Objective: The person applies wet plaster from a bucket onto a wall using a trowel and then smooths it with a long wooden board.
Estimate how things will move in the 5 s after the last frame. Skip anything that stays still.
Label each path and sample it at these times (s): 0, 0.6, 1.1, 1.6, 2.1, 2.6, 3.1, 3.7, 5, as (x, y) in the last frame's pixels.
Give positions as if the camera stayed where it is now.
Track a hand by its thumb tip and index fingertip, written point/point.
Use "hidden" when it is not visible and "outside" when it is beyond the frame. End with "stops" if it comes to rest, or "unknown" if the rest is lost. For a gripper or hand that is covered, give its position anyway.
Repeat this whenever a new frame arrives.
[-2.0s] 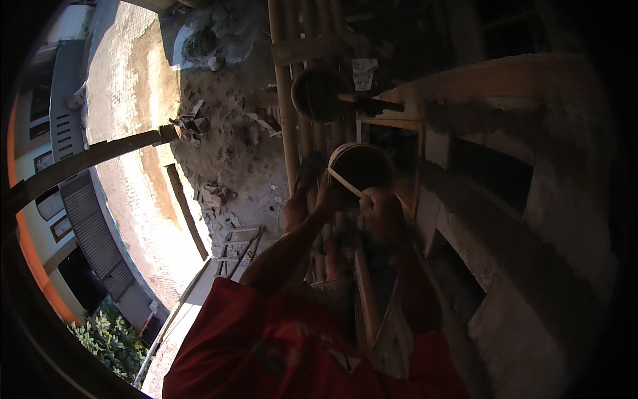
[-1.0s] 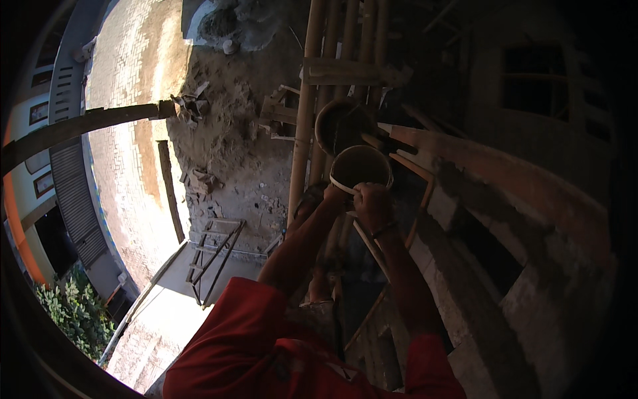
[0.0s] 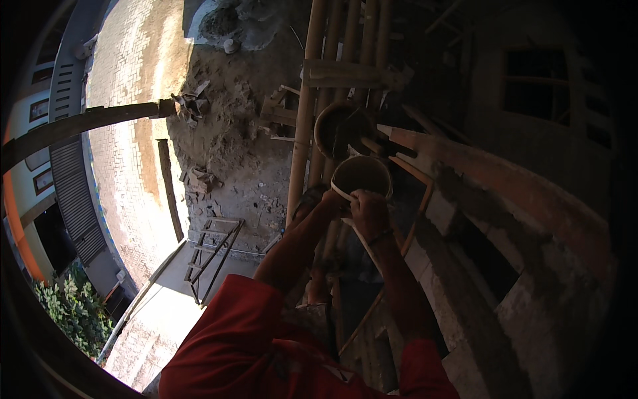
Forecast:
white plastic bucket with handle: (361, 185) (355, 189) (308, 145) (332, 35) (345, 29) (345, 31) (345, 43) stops
trowel with wooden handle: (364, 141) (364, 141) (364, 141) (364, 141) (364, 141) (364, 141) (363, 141) (364, 131) (344, 148)
left hand: (356, 199)/(352, 189) (341, 198)/(334, 192) (301, 170)/(292, 156) (327, 42)/(323, 40) (347, 50)/(338, 36) (349, 40)/(338, 32) (336, 42)/(319, 38) (333, 147)/(313, 128) (319, 140)/(314, 127)
right hand: (355, 200)/(355, 195) (351, 220)/(351, 212) (379, 247)/(381, 237) (375, 265)/(378, 262) (370, 235)/(374, 231) (375, 164)/(380, 150) (372, 154)/(376, 150) (369, 139)/(370, 138) (345, 161)/(345, 159)

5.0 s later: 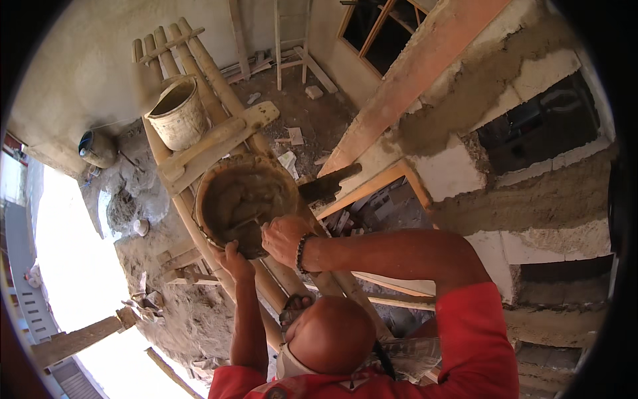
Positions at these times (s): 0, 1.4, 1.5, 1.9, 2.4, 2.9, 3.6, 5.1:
trowel with wooden handle: (261, 223) (253, 204) (251, 209) (255, 196) (254, 200) (257, 204) (257, 167) (268, 219)
left hand: (233, 244)/(218, 235) (235, 242)/(216, 230) (234, 242)/(215, 230) (233, 240)/(218, 230) (231, 239)/(224, 230) (234, 236)/(235, 233) (238, 239)/(218, 227) (237, 238)/(217, 230)
right hand: (278, 240)/(277, 237) (271, 223)/(275, 218) (274, 226)/(277, 223) (276, 215)/(278, 211) (273, 217)/(279, 217) (267, 222)/(271, 219) (284, 168)/(282, 163) (287, 232)/(288, 224)

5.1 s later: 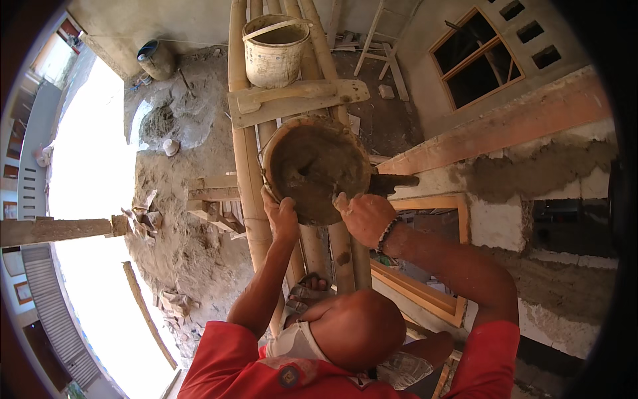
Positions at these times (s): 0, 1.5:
trowel with wooden handle: (336, 195) (325, 174)
left hand: (289, 199)/(269, 182) (307, 206)/(297, 199)
right hand: (348, 215)/(350, 207) (338, 200)/(340, 197)

